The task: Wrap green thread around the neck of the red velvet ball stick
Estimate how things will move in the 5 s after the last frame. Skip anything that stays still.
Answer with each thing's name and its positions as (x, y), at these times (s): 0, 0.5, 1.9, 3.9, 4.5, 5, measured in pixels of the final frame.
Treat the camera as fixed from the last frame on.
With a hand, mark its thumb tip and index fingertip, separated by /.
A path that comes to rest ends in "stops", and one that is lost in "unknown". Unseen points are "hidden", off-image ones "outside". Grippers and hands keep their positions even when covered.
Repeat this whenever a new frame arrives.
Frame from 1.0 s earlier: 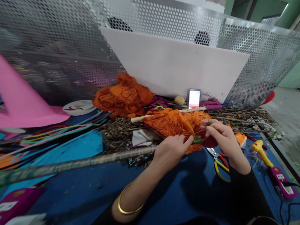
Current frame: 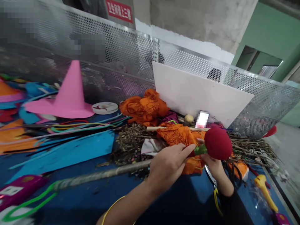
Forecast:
long stick with red velvet ball: (134, 167) (131, 174) (154, 170) (147, 182) stops
green thread: (202, 152) (197, 150) (204, 153) (196, 153) stops
left hand: (186, 154)/(194, 146) (186, 155)/(193, 148) (191, 156)/(196, 147) (192, 153)/(187, 164) (189, 161)/(190, 148) (188, 167)/(188, 166)
right hand: (199, 154)/(196, 148) (201, 167)/(196, 175) (197, 153)/(199, 152) (191, 158)/(191, 153) stops

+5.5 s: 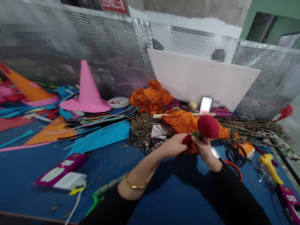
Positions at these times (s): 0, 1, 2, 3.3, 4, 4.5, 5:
long stick with red velvet ball: (157, 159) (146, 162) (151, 160) (143, 159) (143, 156) (144, 157) (136, 154)
green thread: (196, 134) (192, 135) (194, 135) (190, 135) (200, 140) (202, 141) (199, 135)
left hand: (185, 149)/(189, 145) (183, 143)/(185, 134) (184, 143)/(187, 134) (182, 143)/(186, 135) (188, 154)/(196, 149) (192, 153)/(196, 151) (180, 145)/(187, 137)
right hand: (192, 137)/(193, 134) (195, 136)/(192, 138) (190, 138)/(190, 144) (202, 141)/(195, 148) (203, 129)/(198, 129) (204, 128)/(199, 129) (205, 136)/(207, 141)

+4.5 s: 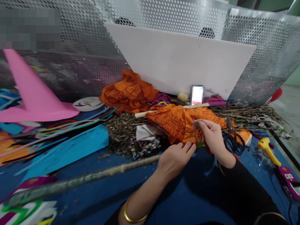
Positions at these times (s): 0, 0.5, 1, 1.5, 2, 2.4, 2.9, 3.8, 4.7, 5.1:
long stick with red velvet ball: (129, 166) (119, 164) (119, 164) (129, 157) (133, 162) (134, 157) (139, 159) (143, 161) (138, 159) (135, 161)
green thread: (197, 136) (193, 131) (196, 128) (197, 131) (188, 128) (185, 123) (189, 131) (194, 128) (196, 133) (194, 133)
left hand: (188, 151)/(193, 147) (173, 144)/(181, 134) (167, 141)/(174, 130) (173, 155)/(181, 145) (182, 142)/(182, 128) (177, 136)/(178, 124) (183, 145)/(184, 131) (188, 139)/(188, 129) (185, 141)/(187, 137) (185, 143)/(187, 140)
right hand: (199, 122)/(193, 123) (200, 131)/(204, 136) (213, 133)/(217, 135) (214, 115)/(214, 120) (186, 139)/(185, 126) (192, 139)/(190, 147) (180, 139)/(179, 143) (198, 132)/(196, 146) (197, 136)/(197, 147) (195, 132)/(197, 145)

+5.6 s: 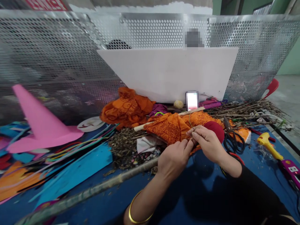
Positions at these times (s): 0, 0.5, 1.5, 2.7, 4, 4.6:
long stick with red velvet ball: (136, 171) (135, 171) (134, 175) (139, 176) (133, 178) (138, 177)
green thread: (191, 136) (191, 133) (184, 138) (186, 136) (190, 130) (191, 129)
left hand: (189, 146)/(192, 141) (184, 145)/(189, 139) (177, 153)/(178, 141) (186, 144)/(185, 132) (186, 149)/(189, 144) (191, 148)/(196, 140)
right hand: (193, 133)/(192, 142) (193, 129)/(196, 140) (185, 145)/(183, 140) (192, 140)/(198, 154) (190, 136)/(187, 144) (195, 131)/(190, 136)

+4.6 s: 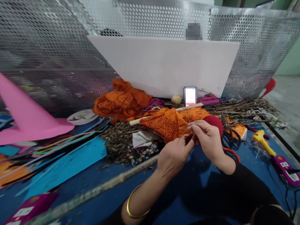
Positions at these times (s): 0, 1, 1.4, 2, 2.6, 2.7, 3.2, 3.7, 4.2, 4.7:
long stick with red velvet ball: (134, 171) (125, 163) (138, 169) (133, 173) (141, 169) (141, 167) (135, 179) outside outside outside
green thread: (189, 124) (201, 129) (196, 131) (184, 135) (187, 130) (187, 129) (182, 128) (179, 152) (176, 161) (174, 169)
left hand: (188, 144)/(193, 136) (181, 152)/(189, 143) (174, 151)/(176, 137) (180, 144)/(181, 134) (184, 139)/(184, 129) (183, 137)/(183, 128) (175, 142)/(175, 134) (175, 164)/(176, 156) (179, 158)/(179, 153) (184, 181)/(181, 180)
right hand: (193, 126)/(187, 131) (212, 115)/(215, 121) unknown

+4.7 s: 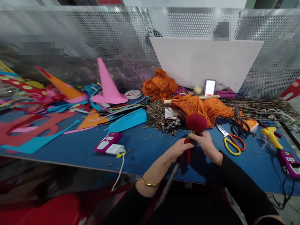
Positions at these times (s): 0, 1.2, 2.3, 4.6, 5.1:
long stick with red velvet ball: (174, 171) (158, 179) (134, 183) (135, 189) (145, 175)
green thread: (190, 136) (184, 138) (181, 142) hidden (210, 169)
left hand: (196, 145)/(193, 146) (186, 142)/(182, 144) (181, 155)/(184, 152) (171, 172)/(173, 167) unknown
right hand: (189, 135)/(190, 137) (190, 149)/(184, 152) (177, 135)/(175, 140) unknown

